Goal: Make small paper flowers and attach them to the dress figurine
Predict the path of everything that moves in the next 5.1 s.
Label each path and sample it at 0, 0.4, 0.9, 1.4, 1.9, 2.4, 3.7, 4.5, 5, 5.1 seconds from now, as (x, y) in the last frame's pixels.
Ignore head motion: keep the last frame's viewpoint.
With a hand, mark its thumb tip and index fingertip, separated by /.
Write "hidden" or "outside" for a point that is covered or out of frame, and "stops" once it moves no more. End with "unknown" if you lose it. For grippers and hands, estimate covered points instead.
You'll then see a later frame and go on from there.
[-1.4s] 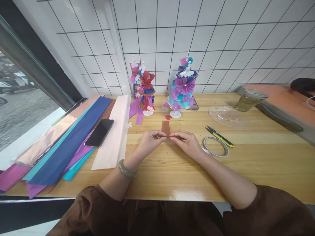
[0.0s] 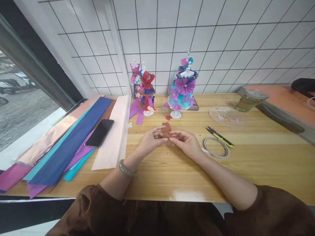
left hand: (169, 140)/(166, 127) (168, 139)/(166, 127) (167, 138)/(169, 134) (168, 139)/(168, 135) (168, 138)/(168, 136) (168, 138)/(168, 136) (169, 139)/(166, 126) (168, 138)/(169, 137) stops

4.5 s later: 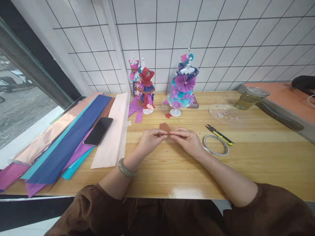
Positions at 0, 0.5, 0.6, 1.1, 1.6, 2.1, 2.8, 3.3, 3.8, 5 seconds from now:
left hand: (167, 136)/(169, 135) (167, 137)/(169, 136) (167, 136)/(168, 136) (168, 136)/(169, 135) (168, 136)/(167, 135) (170, 138)/(167, 125) (169, 138)/(168, 128) (169, 138)/(169, 127) (167, 137)/(170, 135) (169, 137)/(168, 134)

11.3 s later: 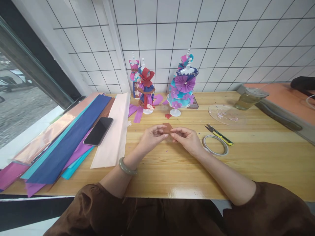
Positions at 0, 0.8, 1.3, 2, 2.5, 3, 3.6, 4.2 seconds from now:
left hand: (169, 137)/(168, 128) (167, 136)/(167, 128) (168, 135)/(169, 132) (168, 136)/(169, 134) (168, 136)/(168, 134) (167, 135)/(167, 135) (168, 136)/(166, 126) (168, 137)/(166, 123)

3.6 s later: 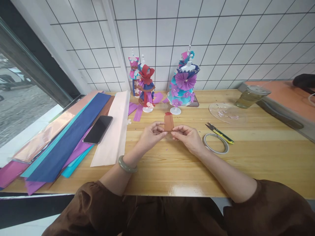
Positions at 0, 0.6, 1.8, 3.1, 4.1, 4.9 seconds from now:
left hand: (168, 134)/(166, 124) (168, 135)/(167, 121) (168, 135)/(169, 133) (168, 134)/(167, 133) (169, 133)/(165, 122) (167, 132)/(167, 128)

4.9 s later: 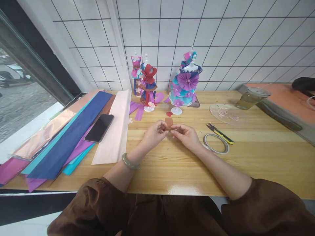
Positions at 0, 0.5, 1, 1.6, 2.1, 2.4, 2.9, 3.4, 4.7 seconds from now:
left hand: (169, 132)/(168, 128) (169, 131)/(170, 129) (169, 130)/(170, 130) (169, 131)/(169, 130) (169, 130)/(169, 130) (169, 130)/(168, 129) (169, 130)/(168, 128) (170, 131)/(167, 120) (168, 131)/(172, 130)

